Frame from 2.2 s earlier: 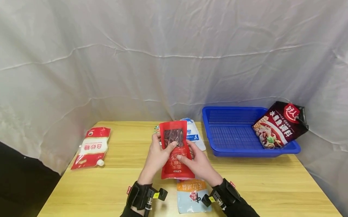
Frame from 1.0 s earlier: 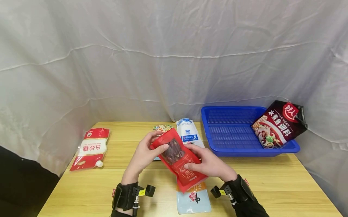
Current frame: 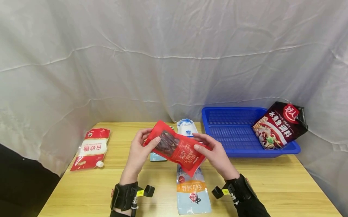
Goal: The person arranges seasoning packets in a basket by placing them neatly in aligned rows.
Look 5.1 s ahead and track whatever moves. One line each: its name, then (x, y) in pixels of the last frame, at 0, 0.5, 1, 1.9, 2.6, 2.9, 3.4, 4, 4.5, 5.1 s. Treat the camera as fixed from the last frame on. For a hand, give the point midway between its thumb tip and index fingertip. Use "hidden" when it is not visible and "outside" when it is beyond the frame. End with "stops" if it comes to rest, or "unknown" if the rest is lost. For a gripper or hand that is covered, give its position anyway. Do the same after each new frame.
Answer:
red dried chili packet: (176, 148) (176, 143) (178, 146) (183, 160) (182, 155) (183, 148) (184, 144) (187, 144) (186, 150) (187, 153)
left hand: (157, 134) (154, 132) (156, 133) (170, 156) (168, 151) (166, 146) (167, 143) (171, 147) (176, 151) (179, 153)
right hand: (194, 140) (194, 143) (196, 143) (198, 151) (202, 141) (206, 136) (201, 139) (201, 140) (198, 142) (198, 142)

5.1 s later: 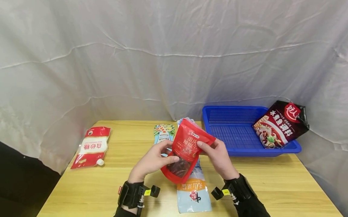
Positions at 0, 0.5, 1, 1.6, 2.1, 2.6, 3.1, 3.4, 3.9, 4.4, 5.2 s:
red dried chili packet: (187, 151) (189, 150) (204, 136) (242, 115) (256, 115) (261, 119) (264, 121) stops
left hand: (179, 152) (183, 150) (182, 135) (199, 134) (208, 135) stops
right hand: (198, 141) (201, 139) (218, 128) (257, 110) (268, 111) (271, 116) (274, 118) (273, 118) (275, 116) (271, 117) (271, 116)

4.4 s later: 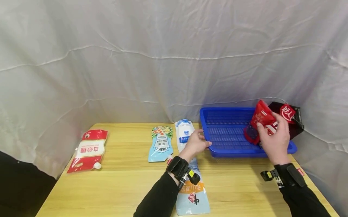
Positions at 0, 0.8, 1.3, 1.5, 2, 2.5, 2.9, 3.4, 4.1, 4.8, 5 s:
left hand: (209, 136) (209, 136) (209, 136) (209, 136) (208, 136) (208, 136) (208, 136) (192, 130) (136, 119) (95, 132) (90, 140)
right hand: (267, 118) (267, 117) (269, 118) (269, 118) (268, 117) (224, 144) (218, 151) stops

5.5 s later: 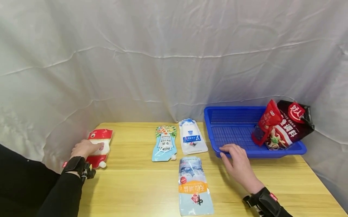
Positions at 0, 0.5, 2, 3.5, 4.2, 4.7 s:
red and white spouted sugar pouch: (98, 148) (100, 147) (123, 136) (179, 142) (183, 146) (187, 147)
left hand: (95, 145) (95, 147) (115, 130) (171, 134) (176, 137) (177, 140)
right hand: (222, 151) (222, 151) (222, 151) (217, 144) (197, 137) (199, 137)

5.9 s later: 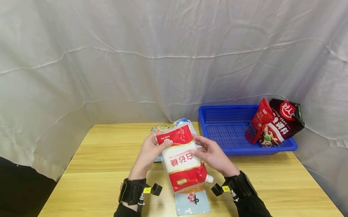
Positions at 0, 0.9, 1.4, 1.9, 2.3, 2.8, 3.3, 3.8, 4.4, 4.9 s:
red and white spouted sugar pouch: (182, 157) (174, 139) (170, 135) (172, 135) (175, 134) (181, 139) (180, 147) (180, 144) (179, 134) (181, 129)
left hand: (171, 137) (157, 127) (151, 125) (153, 125) (154, 127) (157, 133) (164, 139) (163, 136) (161, 131) (162, 128)
right hand: (190, 144) (195, 137) (186, 145) (185, 146) (189, 146) (198, 147) (199, 153) (198, 148) (202, 135) (200, 133)

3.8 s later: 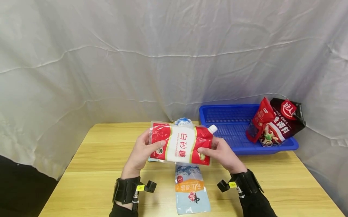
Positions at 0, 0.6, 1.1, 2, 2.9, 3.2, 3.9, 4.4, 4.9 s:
red and white spouted sugar pouch: (181, 143) (180, 134) (182, 128) (189, 131) (187, 144) (187, 143) (186, 132) (188, 132) (184, 139)
left hand: (164, 135) (162, 130) (163, 127) (165, 130) (171, 143) (173, 143) (170, 136) (173, 137) (175, 138)
right hand: (199, 147) (203, 134) (201, 132) (206, 132) (203, 139) (202, 139) (195, 139) (195, 141) (194, 146)

